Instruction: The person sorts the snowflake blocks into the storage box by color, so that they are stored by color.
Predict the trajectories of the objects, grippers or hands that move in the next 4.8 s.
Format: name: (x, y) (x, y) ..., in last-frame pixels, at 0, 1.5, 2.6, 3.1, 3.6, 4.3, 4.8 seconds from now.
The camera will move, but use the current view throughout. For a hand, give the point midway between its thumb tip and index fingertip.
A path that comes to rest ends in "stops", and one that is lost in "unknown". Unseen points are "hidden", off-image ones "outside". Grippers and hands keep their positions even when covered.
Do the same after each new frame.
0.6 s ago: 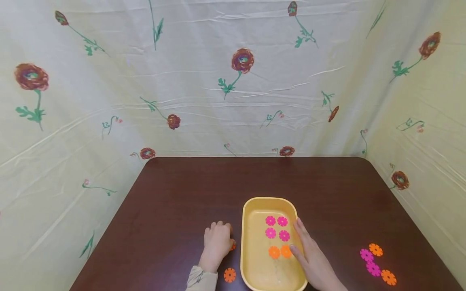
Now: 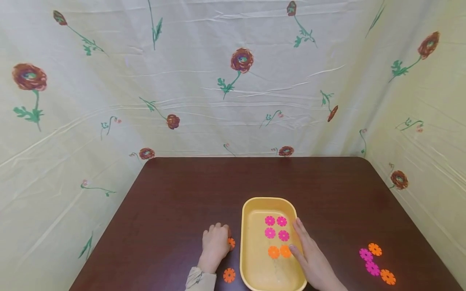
orange snowflake block: (231, 243) (233, 220) (285, 261) (287, 266) stops
left hand: (223, 241) (226, 216) (278, 255) (280, 258) (281, 255) (273, 232) (239, 215)

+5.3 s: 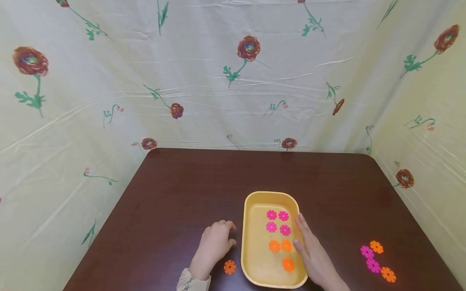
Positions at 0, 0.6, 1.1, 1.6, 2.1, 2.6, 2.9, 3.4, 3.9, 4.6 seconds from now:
orange snowflake block: (230, 267) (230, 267) (231, 267) (229, 261) (220, 239) (236, 227) (254, 227) (279, 240) hidden hidden
left hand: (229, 235) (225, 265) (223, 267) (221, 258) (213, 234) (231, 221) (248, 220) (272, 233) (274, 249) (278, 253)

